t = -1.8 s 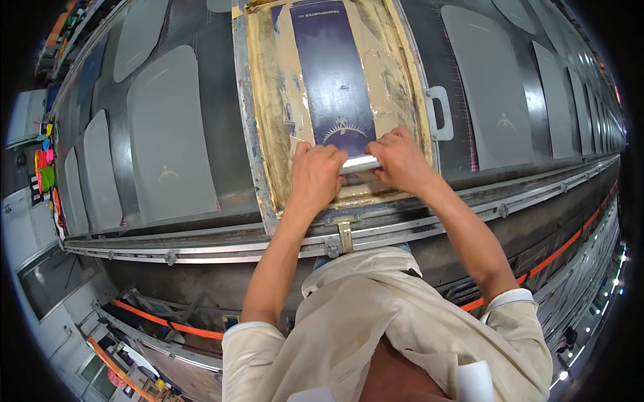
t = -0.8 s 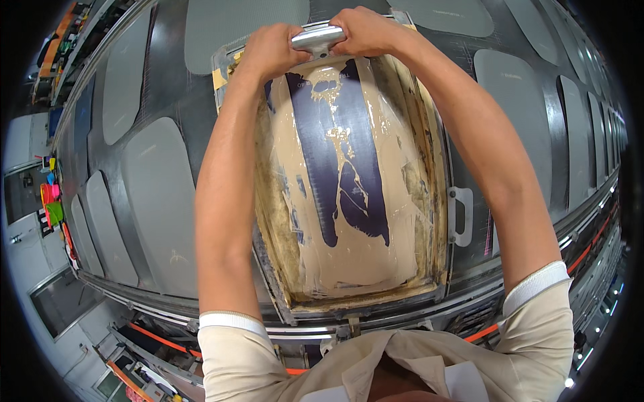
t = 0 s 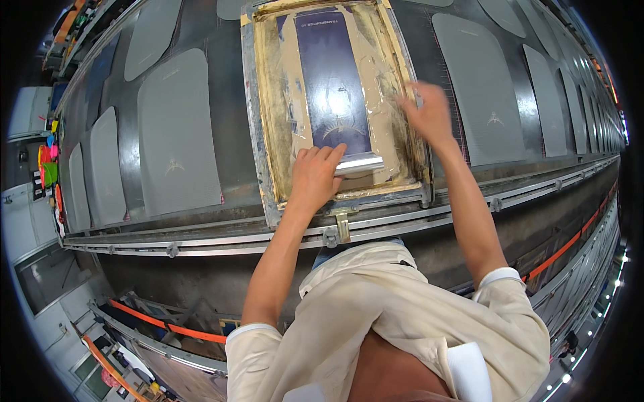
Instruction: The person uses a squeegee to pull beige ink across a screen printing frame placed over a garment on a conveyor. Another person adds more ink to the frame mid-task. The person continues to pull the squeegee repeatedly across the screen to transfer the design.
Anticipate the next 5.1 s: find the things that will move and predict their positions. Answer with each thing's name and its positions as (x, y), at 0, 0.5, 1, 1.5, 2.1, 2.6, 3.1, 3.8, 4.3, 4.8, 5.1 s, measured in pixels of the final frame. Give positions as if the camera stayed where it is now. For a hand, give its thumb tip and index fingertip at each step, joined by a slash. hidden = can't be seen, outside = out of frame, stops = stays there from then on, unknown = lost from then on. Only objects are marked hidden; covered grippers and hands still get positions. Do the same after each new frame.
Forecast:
metal-handled squeegee: (357, 165) (343, 189) (191, 191) (207, 218) (189, 63) (193, 48) (200, 190) (191, 42) (192, 80) (205, 193) (212, 195)
screen printing frame: (334, 100) (318, 108) (194, 119) (207, 136) (209, 128) stops
left hand: (335, 177)/(342, 157) (314, 195)/(318, 183) (181, 201)/(181, 192) (194, 228)/(195, 215) (177, 71)/(178, 63) (186, 60)/(186, 52) (190, 193)/(188, 190) (185, 53)/(183, 47) (185, 90)/(183, 84) (194, 198)/(193, 192) (200, 202)/(200, 195)
right hand: (400, 97)/(410, 85) (420, 86)/(424, 92) (251, 94)/(258, 96) (266, 101)/(276, 103) (191, 55)/(201, 40) (199, 52)/(206, 43) (216, 190)/(209, 182) (200, 45)/(205, 37) (203, 80)/(205, 72) (213, 145)/(220, 130) (284, 99)/(295, 103)

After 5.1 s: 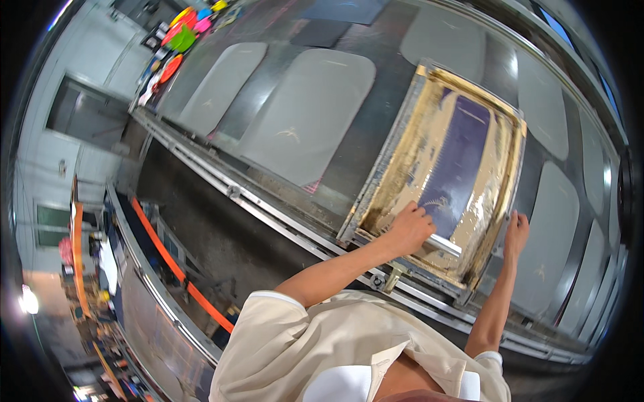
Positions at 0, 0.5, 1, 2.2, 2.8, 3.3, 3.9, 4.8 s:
metal-handled squeegee: (440, 244) (335, 173) (283, 182) (350, 55) (301, 147) (359, 39) (322, 122) (273, 149)
screen printing frame: (448, 176) (359, 118) (326, 113) (329, 114) (329, 114) (329, 114) (329, 114) (307, 96)
left hand: (418, 238)/(425, 234) (318, 170)/(320, 166) (268, 180)/(275, 173) (340, 60)/(343, 54) (289, 142)/(290, 139) (349, 44)/(352, 38) (309, 120)/(309, 116) (260, 147)/(262, 142)
right hand: (514, 212)/(513, 217) (433, 145)/(434, 151) (393, 127)/(397, 134) (354, 63)/(363, 59) (310, 155)/(313, 150) (363, 48)/(372, 46) (327, 129)/(333, 124) (371, 112)/(378, 120)

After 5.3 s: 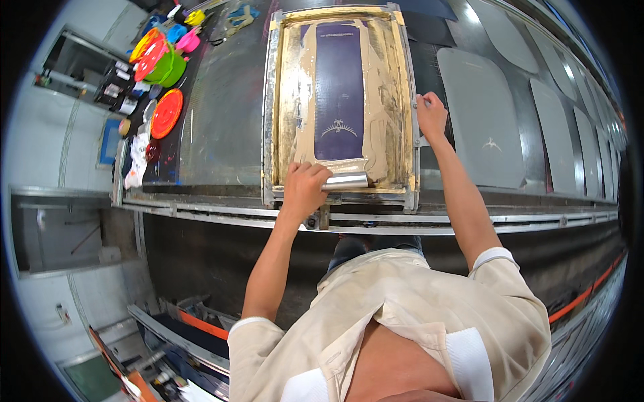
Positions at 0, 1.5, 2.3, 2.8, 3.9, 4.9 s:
metal-handled squeegee: (343, 181) (342, 61) (339, 48) (338, 37) (343, 185) (338, 42)
screen printing frame: (340, 103) (343, 121) (343, 121) (343, 121) (342, 113) (338, 115)
left hand: (323, 186)/(329, 176) (333, 69)/(331, 59) (331, 53)/(327, 48) (332, 45)/(330, 37) (322, 190)/(329, 179) (322, 45)/(325, 38)
right hand: (419, 95)/(424, 103) (353, 68)/(355, 62) (350, 55)/(353, 49) (349, 46)/(352, 40) (416, 100)/(419, 104) (419, 111)/(422, 117)

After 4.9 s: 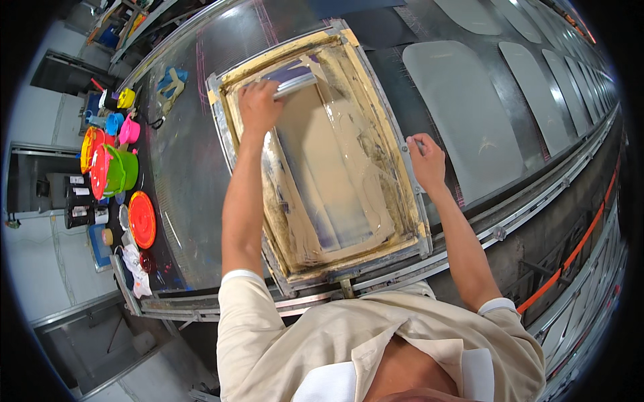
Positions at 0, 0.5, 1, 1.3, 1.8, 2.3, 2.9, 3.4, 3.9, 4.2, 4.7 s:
metal-handled squeegee: (294, 85) (313, 129) (288, 206) (278, 210) (181, 346) (168, 359) (168, 363) (168, 344) (158, 301) (144, 264) (141, 277)
screen printing frame: (320, 161) (319, 159) (350, 112) (300, 113) (142, 264) (131, 342) (144, 362) (159, 345) (158, 312) (148, 290) (142, 307)
left hand: (277, 96)/(277, 86) (294, 141)/(298, 129) (296, 211)/(290, 218) (292, 214)/(293, 211) (192, 355)/(190, 341) (171, 364)/(170, 357) (167, 365)/(168, 360) (164, 344)/(170, 338) (153, 301)/(160, 295) (140, 265)/(146, 262) (138, 279)/(144, 277)
right hand: (409, 140)/(413, 143) (408, 134)/(411, 134) (426, 72)/(424, 64) (375, 50)/(373, 37) (201, 68)/(179, 50) (87, 298)/(86, 292) (115, 344)/(114, 341) (129, 343)/(130, 342) (150, 334)/(150, 332) (150, 320)/(151, 318) (146, 329)/(149, 329)

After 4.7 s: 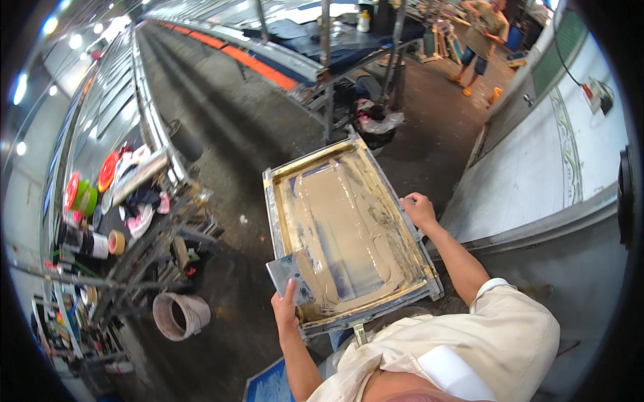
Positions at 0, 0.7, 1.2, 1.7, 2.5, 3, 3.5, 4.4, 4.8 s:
metal-handled squeegee: (290, 278) (376, 133) (373, 130) (413, 134) (432, 142) (440, 137) (433, 132) (423, 135) (410, 139)
screen printing frame: (347, 236) (417, 109) (404, 103) (410, 101) (399, 103) (402, 104) (404, 95) (417, 79) (417, 79)
left hand: (292, 280)/(293, 278) (379, 131)/(375, 138) (376, 126)/(371, 133) (406, 138)/(406, 131) (352, 159)/(349, 164) (358, 118)/(355, 120) unknown
right hand: (400, 201)/(405, 203) (459, 125)/(459, 127) (439, 117)/(440, 119) (425, 138)/(418, 125) (434, 144)/(434, 145) (440, 139)/(441, 140) (436, 136)/(440, 139) (431, 140)/(432, 138) (416, 144)/(414, 139)

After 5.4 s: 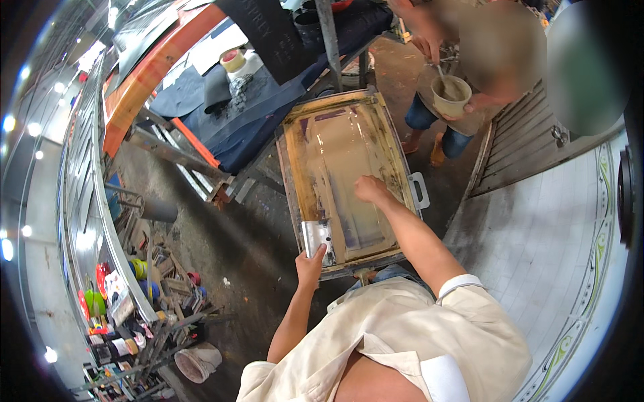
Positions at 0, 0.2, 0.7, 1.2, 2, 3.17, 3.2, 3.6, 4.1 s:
metal-handled squeegee: (319, 241) (308, 246) (316, 236) (309, 241) (306, 245) (310, 246) (310, 246) (312, 245) (316, 238)
left hand: (323, 246)/(321, 252) (313, 247)/(314, 252) (318, 242)/(317, 242) (310, 242)/(311, 241) (307, 246)/(309, 243) (310, 246)/(312, 244) (310, 245)/(312, 244) (310, 246)/(312, 246) (314, 241)/(315, 237)
right hand: (359, 184)/(358, 182) (356, 183)/(354, 183) (419, 201)/(417, 198) (444, 222)/(441, 218) (423, 181)/(424, 173) stops

